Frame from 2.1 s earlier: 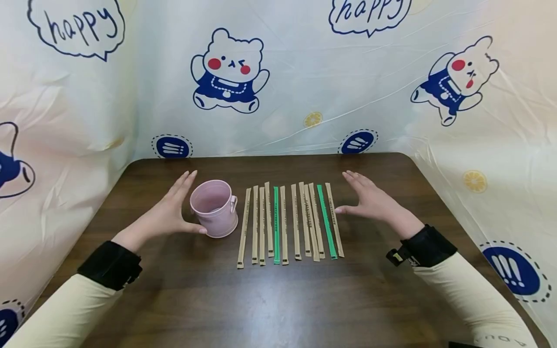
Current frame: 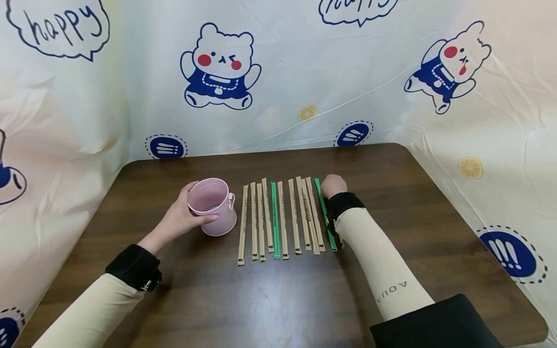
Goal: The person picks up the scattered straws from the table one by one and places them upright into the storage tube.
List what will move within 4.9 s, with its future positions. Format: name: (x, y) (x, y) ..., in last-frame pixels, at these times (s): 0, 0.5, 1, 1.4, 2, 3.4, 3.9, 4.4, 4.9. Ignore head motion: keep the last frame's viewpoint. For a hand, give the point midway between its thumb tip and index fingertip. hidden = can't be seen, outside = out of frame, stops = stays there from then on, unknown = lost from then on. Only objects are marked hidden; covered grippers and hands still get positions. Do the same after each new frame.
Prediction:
straw in brown paper wrapper: (335, 211) (337, 210) (337, 202) (341, 174) (301, 124) (207, 166) (208, 179) (208, 181) (195, 210)
right hand: (319, 193) (324, 190) (324, 184) (332, 155) (294, 108) (195, 161) (200, 178) (199, 182) (221, 174)

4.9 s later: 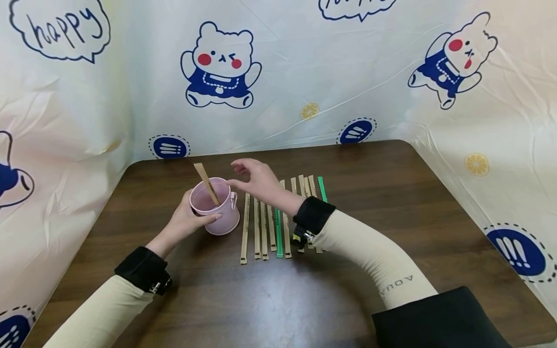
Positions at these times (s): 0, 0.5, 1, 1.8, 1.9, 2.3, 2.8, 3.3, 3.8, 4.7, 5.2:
straw in green wrapper: (328, 213) (328, 213) (328, 213) (328, 213) (334, 211) (331, 212) (333, 210) (326, 191) (294, 154) (245, 126) (217, 144)
right hand: (222, 174) (294, 162) (317, 171) (315, 194) (316, 195) (319, 193) (321, 190) (316, 172) (283, 135) (234, 110) (204, 133)

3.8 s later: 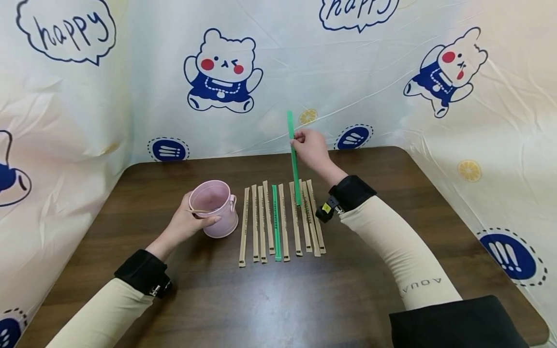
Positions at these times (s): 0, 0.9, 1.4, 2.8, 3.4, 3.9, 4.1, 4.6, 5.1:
straw in green wrapper: (294, 158) (247, 130) (219, 147) (194, 190) (184, 207) stops
right hand: (283, 140) (238, 114) (208, 136) (193, 193) (256, 151) (297, 146) (303, 151) (310, 175) (308, 199)

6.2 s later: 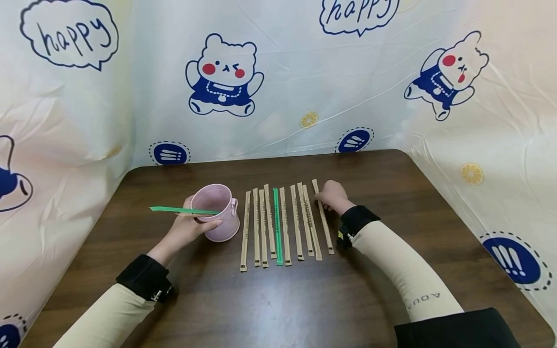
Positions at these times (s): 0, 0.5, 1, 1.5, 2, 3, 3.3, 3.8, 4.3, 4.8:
straw in brown paper wrapper: (323, 217) (329, 204) (316, 171) (276, 144) (241, 149) (217, 186) (216, 189) (215, 191) (191, 212) (191, 212)
right hand: (312, 199) (320, 185) (303, 153) (265, 133) (231, 142) (208, 186) (209, 193) (208, 197) (233, 178) (283, 162)

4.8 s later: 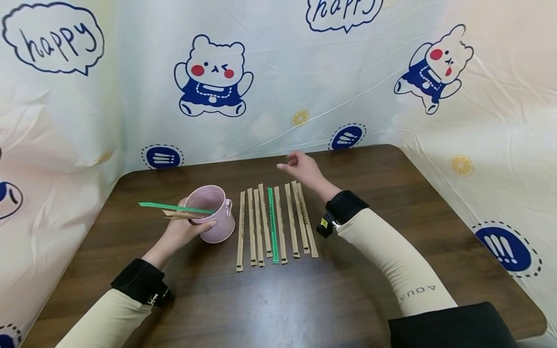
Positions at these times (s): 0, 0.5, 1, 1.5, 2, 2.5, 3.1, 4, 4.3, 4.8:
straw in brown paper wrapper: (306, 219) (306, 219) (306, 219) (308, 219) (315, 216) (320, 213) (308, 181) (281, 142) (258, 130) (218, 136)
right hand: (275, 161) (294, 180) (298, 202) (295, 203) (297, 198) (304, 195) (297, 160) (270, 125) (246, 114) (205, 124)

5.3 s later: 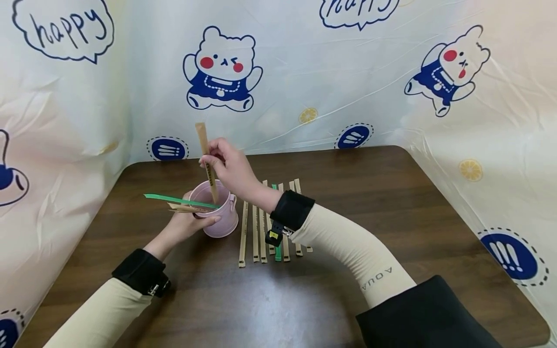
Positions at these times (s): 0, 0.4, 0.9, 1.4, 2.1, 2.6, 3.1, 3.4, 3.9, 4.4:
straw in brown paper wrapper: (209, 164) (208, 175) (207, 180) (188, 203) stops
straw in brown paper wrapper: (298, 189) (298, 189) (298, 189) (298, 189) (298, 189) (298, 189) (298, 189) (300, 217) (300, 217) (309, 211)
right hand: (194, 157) (195, 174) (203, 183) (225, 172) (276, 161) (296, 189) (295, 201) (293, 203) (292, 203) (297, 196)

